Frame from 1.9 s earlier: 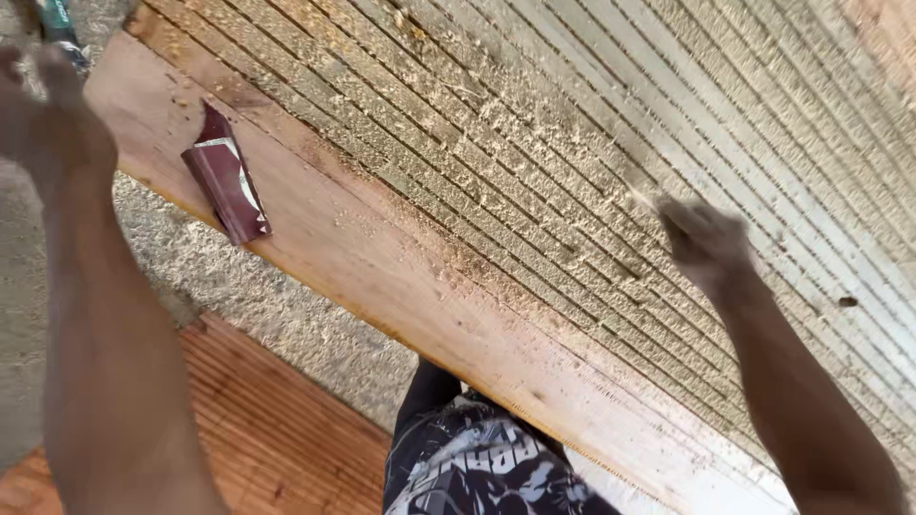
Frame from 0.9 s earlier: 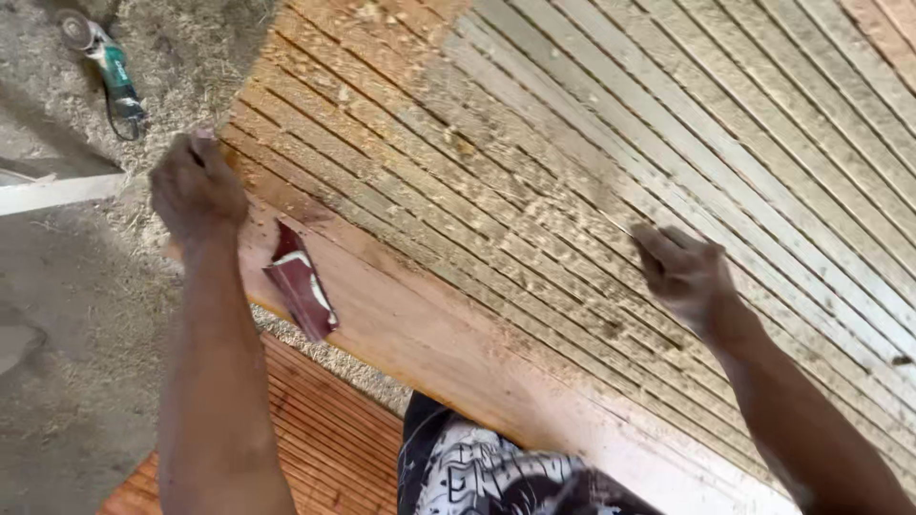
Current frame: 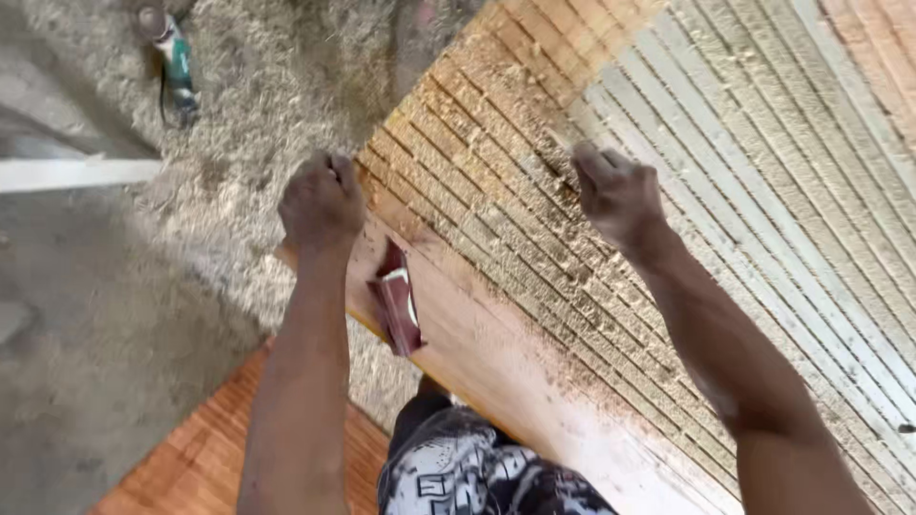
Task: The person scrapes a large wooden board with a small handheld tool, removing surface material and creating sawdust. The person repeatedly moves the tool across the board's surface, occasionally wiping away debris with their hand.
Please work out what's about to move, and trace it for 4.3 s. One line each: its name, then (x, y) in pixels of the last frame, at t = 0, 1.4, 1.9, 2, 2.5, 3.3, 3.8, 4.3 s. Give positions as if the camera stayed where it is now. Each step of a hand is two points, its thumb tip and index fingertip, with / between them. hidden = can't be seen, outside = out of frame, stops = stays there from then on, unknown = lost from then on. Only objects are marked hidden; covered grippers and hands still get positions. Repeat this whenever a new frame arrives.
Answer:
small pale scraper blade: (564, 145) (453, 49) (517, 88) (526, 118) (494, 109) (494, 91) (518, 139) (542, 188)
left hand: (342, 163)/(340, 182) (338, 165)/(346, 190) (340, 160)/(339, 180) (343, 159)/(343, 184) (340, 169)/(345, 197) (346, 178)/(340, 188) (349, 181)/(341, 189) (388, 194)/(366, 156)
right hand: (593, 178)/(592, 184) (485, 63)/(489, 82) (538, 98)/(533, 108) (549, 126)/(547, 128) (521, 119)/(522, 132) (516, 104)/(507, 109) (452, 127)/(456, 112) (504, 244)/(532, 205)

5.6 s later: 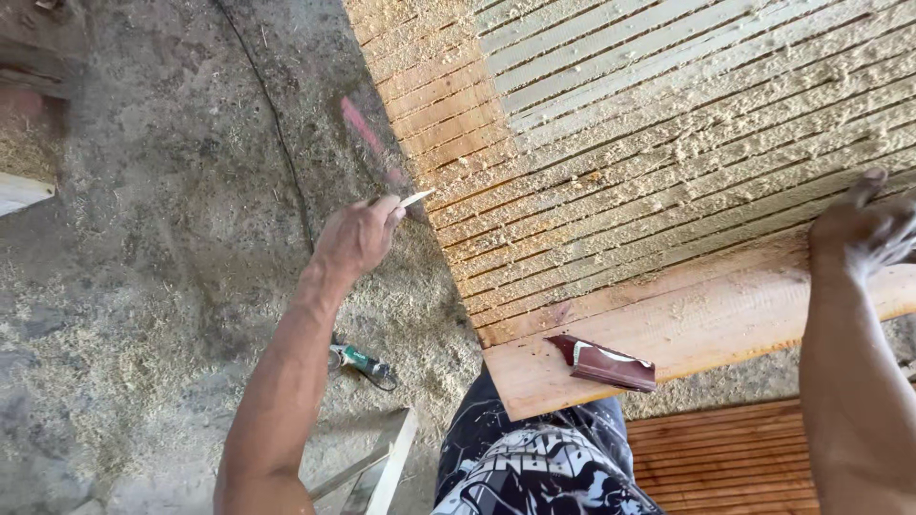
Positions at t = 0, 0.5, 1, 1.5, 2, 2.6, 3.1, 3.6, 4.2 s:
small pale scraper blade: (414, 199) (418, 194) (422, 197) (499, 182) (601, 161) (620, 118) hidden hidden (487, 182)
left hand: (397, 208)/(395, 216) (400, 203)/(398, 211) (401, 210)/(400, 207) (410, 134)/(403, 96) (397, 222)/(382, 237) (424, 217)/(449, 237) (427, 217)/(444, 230) (426, 220)/(440, 225) (429, 228)/(450, 230)

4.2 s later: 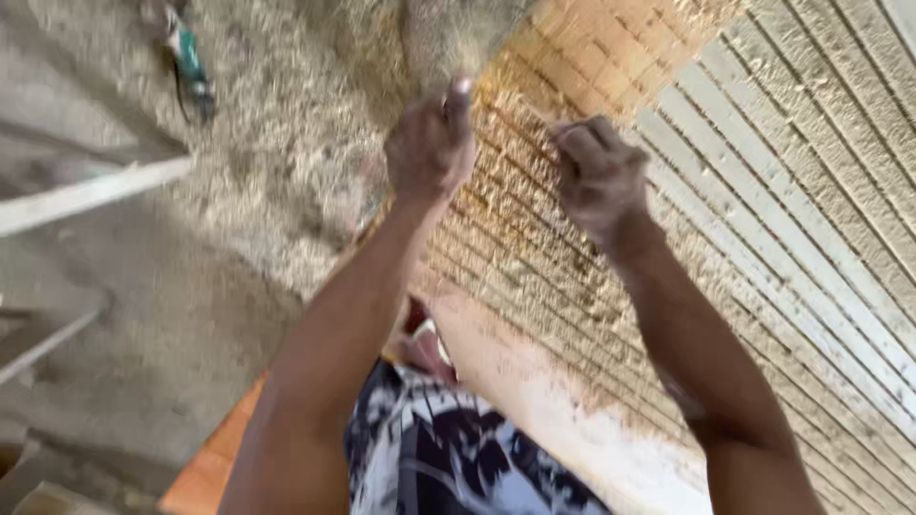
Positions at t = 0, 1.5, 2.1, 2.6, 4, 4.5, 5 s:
small pale scraper blade: (544, 123) (574, 80) (607, 95) (586, 105) (565, 24) outside (651, 98)
left hand: (451, 81)/(454, 101) (464, 77)/(456, 85) (469, 75)/(441, 65) (470, 73)/(457, 105) (482, 78)/(448, 57) (483, 72)/(449, 76) (482, 77)/(461, 102)
right hand: (578, 120)/(565, 140) (612, 101)/(606, 124) (621, 108)/(611, 137) (603, 115)/(606, 130) (613, 61)/(599, 77) (582, 31)/(580, 46) (676, 104)/(677, 121)

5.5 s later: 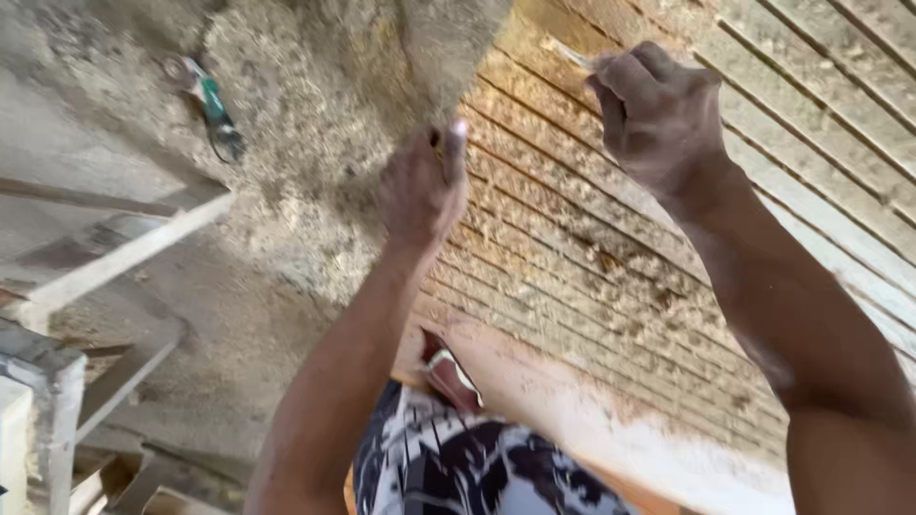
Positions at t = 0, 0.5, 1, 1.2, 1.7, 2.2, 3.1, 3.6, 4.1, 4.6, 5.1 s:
small pale scraper blade: (572, 56) (603, 55) (637, 42) (723, 90) (665, 62) (644, 70) (643, 278) (521, 210) (557, 181) (801, 312) (733, 272)
left hand: (454, 123)/(446, 146) (451, 122)/(440, 104) (446, 127)/(441, 148) (450, 123)/(445, 141) (446, 141)/(442, 147) (447, 128)/(442, 136) (490, 189)/(464, 121) (491, 222)/(479, 223) (534, 172)/(537, 154) (788, 301)/(789, 289) (705, 276)/(702, 259)
right hand: (612, 74)/(618, 88) (640, 72)/(640, 90) (662, 61)/(654, 83) (736, 102)/(742, 123) (679, 57)/(683, 83) (653, 45)/(646, 63) (630, 319)/(642, 308) (514, 324)/(519, 308) (682, 474)/(680, 484) (707, 476)/(685, 470) (702, 472)/(691, 470)

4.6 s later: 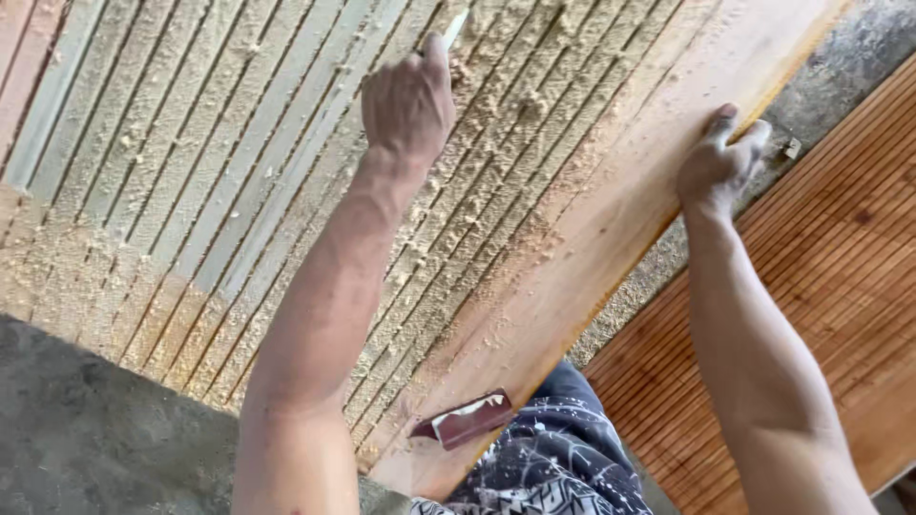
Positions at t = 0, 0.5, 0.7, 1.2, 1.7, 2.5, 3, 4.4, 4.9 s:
small pale scraper blade: (454, 29) (376, 137) (357, 144) (437, 32) outside outside outside hidden hidden
left hand: (435, 50)/(425, 47) (361, 179)/(349, 179) (345, 182)/(336, 191) (432, 52)/(422, 68) outside outside outside unknown
right hand: (740, 102)/(749, 116) (732, 109)/(751, 107) (717, 122)/(735, 117) outside outside outside outside unknown

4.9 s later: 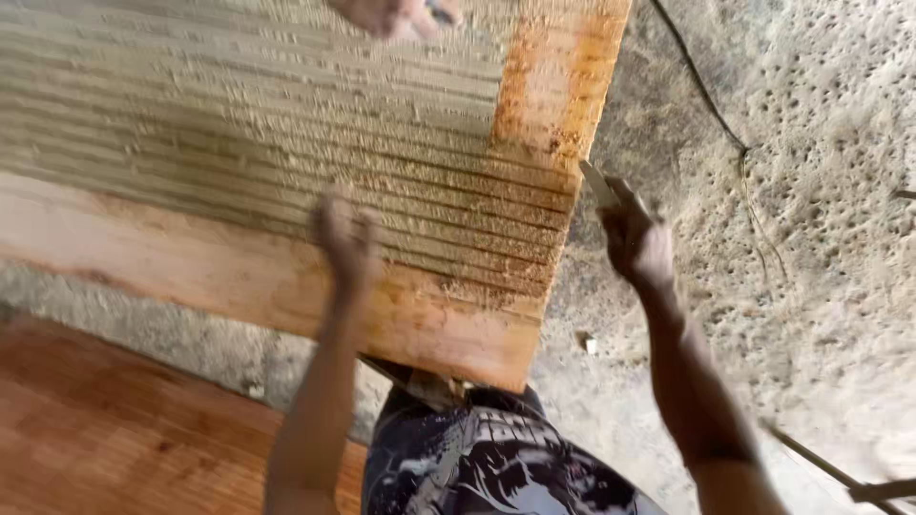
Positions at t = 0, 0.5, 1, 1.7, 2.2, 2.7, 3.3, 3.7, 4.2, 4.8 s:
small pale scraper blade: (597, 185) (591, 164) (570, 164) (296, 97) hidden hidden hidden (62, 56) outside outside
left hand: (377, 218)/(354, 196) (237, 257)/(190, 272) (246, 243)/(209, 246) (247, 237)/(204, 237) (262, 243)/(218, 242) (155, 285)/(102, 270) outside outside outside outside
right hand: (617, 207)/(607, 195) (606, 164)/(610, 175) (586, 162)/(559, 152) (316, 95)/(313, 104) unknown

